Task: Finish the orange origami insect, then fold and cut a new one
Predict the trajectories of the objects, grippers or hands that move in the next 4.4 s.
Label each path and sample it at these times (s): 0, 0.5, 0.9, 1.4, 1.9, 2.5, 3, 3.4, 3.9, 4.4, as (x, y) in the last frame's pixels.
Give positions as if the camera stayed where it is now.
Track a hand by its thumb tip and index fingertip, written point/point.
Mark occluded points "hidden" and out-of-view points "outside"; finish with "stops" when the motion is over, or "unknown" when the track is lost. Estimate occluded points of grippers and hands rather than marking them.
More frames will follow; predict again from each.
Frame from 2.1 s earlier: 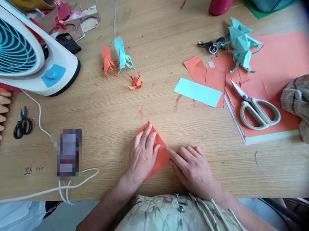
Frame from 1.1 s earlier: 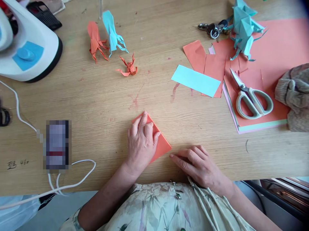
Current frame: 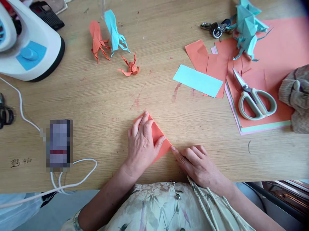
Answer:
folded orange paper sheet: (158, 138) (158, 137) (161, 140) (156, 149) (151, 146) (151, 144) (157, 146) (151, 151) stops
left hand: (162, 135)/(155, 122) (167, 142)/(154, 118) (166, 139)/(156, 120) (158, 128)/(153, 120) (151, 116)/(145, 112) (146, 111)/(141, 109) (155, 135)/(157, 125) (157, 136)/(152, 115) (152, 135)/(150, 114) (150, 134)/(151, 115)
right hand: (181, 159)/(168, 148) (180, 159)/(168, 148) (181, 159)/(169, 147) (180, 159)/(171, 147) (179, 158)/(171, 146) (180, 158)/(171, 147) (179, 158)/(169, 150) (165, 144)/(158, 136) (158, 133)/(151, 125) (159, 131)/(150, 122)

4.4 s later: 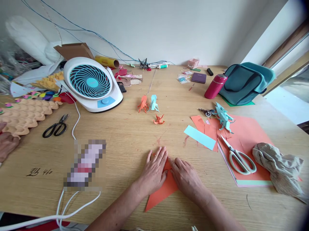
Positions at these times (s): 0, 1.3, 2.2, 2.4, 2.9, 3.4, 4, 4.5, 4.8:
folded orange paper sheet: (164, 188) (168, 184) (172, 180) (173, 179) (173, 177) (170, 162) (161, 158) (164, 162) (165, 149)
left hand: (164, 169)/(168, 152) (167, 169)/(171, 154) (172, 180)/(162, 167) (173, 180)/(165, 166) (171, 176)/(168, 172) (171, 156)/(172, 152) (163, 151)/(166, 150) (166, 155)/(171, 162) (167, 156)/(168, 159)
right hand: (173, 168)/(167, 158) (193, 203)/(185, 191) (187, 193)/(182, 181) (187, 192)/(182, 182) (189, 192)/(184, 183) (188, 171)/(181, 168) (179, 160)/(174, 152) (188, 156)/(188, 159) (189, 156)/(188, 158)

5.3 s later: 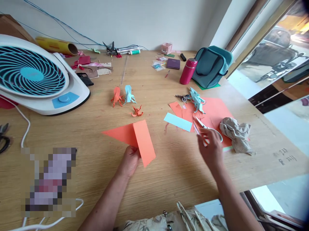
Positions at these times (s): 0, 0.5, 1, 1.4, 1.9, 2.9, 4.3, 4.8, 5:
folded orange paper sheet: (137, 138) (140, 138) (137, 135) (135, 135) (136, 137) (132, 135) (129, 137) stops
white-handled scissors: (207, 130) (209, 133) (182, 162) (163, 181) (160, 178) (161, 178) (158, 175) (161, 174) (161, 175)
left hand: (149, 146)/(147, 143) (144, 144)/(141, 139) (132, 137)/(136, 135) (127, 137)/(132, 132) (131, 137)/(135, 133) (134, 138)/(135, 134) (134, 140)/(134, 140) (134, 140)/(136, 138) (132, 140)/(135, 138)
right hand: (197, 137)/(197, 132) (211, 137)/(214, 137) (182, 168)/(173, 168) (170, 183)/(156, 196) (166, 178)/(150, 191) (162, 178)/(152, 190) (162, 167)/(148, 182) (163, 170)/(154, 185) (162, 169)/(155, 185)

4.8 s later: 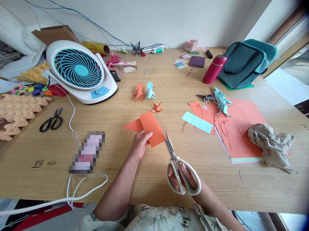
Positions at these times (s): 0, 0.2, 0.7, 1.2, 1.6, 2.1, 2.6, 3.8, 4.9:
folded orange paper sheet: (150, 128) (149, 128) (148, 128) (150, 129) (150, 129) (152, 131) (154, 133) (156, 134) (160, 145)
white-handled scissors: (178, 167) (178, 167) (178, 170) (177, 169) (177, 169) (176, 167) (175, 163) (174, 160) (196, 141)
left hand: (153, 132)/(155, 131) (152, 131)/(154, 130) (149, 130)/(151, 130) (150, 133)/(152, 134) (150, 133)/(152, 133) (152, 136)/(153, 136) (154, 137)/(155, 139) (156, 139)/(158, 140) (150, 135)/(159, 141)
right hand: (180, 163)/(169, 176) (179, 162)/(170, 176) (179, 166)/(171, 180) (179, 167)/(168, 181) (178, 167)/(167, 179) (179, 165)/(167, 176) (180, 158)/(164, 171) (176, 155)/(165, 168) (182, 149)/(184, 136)

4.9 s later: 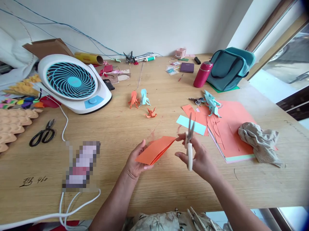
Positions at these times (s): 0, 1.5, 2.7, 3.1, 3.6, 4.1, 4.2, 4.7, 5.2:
folded orange paper sheet: (155, 151) (144, 143) (146, 145) (146, 143) stops
white-handled scissors: (190, 144) (185, 148) (176, 178) (176, 176) stops
left hand: (146, 141)/(154, 147) (138, 136)/(142, 136) (143, 137)/(144, 137) (143, 137)/(144, 135) (144, 139)/(143, 134) (144, 140)/(135, 121) (144, 139)/(134, 121) (143, 140)/(131, 121) (144, 141)/(131, 122)
right hand: (177, 152)/(178, 140) (176, 156)/(171, 152) (178, 180)/(166, 189) (178, 178)/(169, 188) (177, 177)/(170, 188) (179, 177)/(172, 188) (178, 176)/(172, 188) (176, 176)/(173, 190) (174, 175)/(172, 189)

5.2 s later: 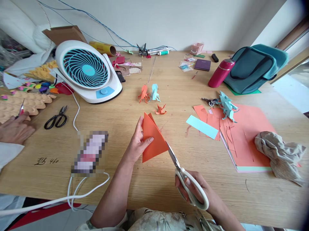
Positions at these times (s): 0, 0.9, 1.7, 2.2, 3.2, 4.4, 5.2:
folded orange paper sheet: (154, 139) (155, 142) (157, 143) (158, 144) (163, 149) (162, 149) (165, 143)
white-handled scissors: (184, 177) (183, 173) (182, 171) (204, 159) (211, 164) (209, 159) (192, 154)
orange rectangular paper strip: hidden hidden hidden (163, 131) (194, 139) (228, 142) (228, 142)
left hand: (154, 138)/(141, 117) (157, 140)/(145, 118) (158, 141)/(146, 119) (159, 142)/(159, 133) (164, 148)/(165, 145) (162, 148)/(161, 149) (167, 155)/(171, 162)
right hand: (182, 177)/(178, 190) (181, 173)/(174, 184) (182, 170)/(174, 181) (202, 164)/(208, 167) (202, 139)/(201, 143) (215, 164)/(212, 158) (177, 163)/(184, 154)

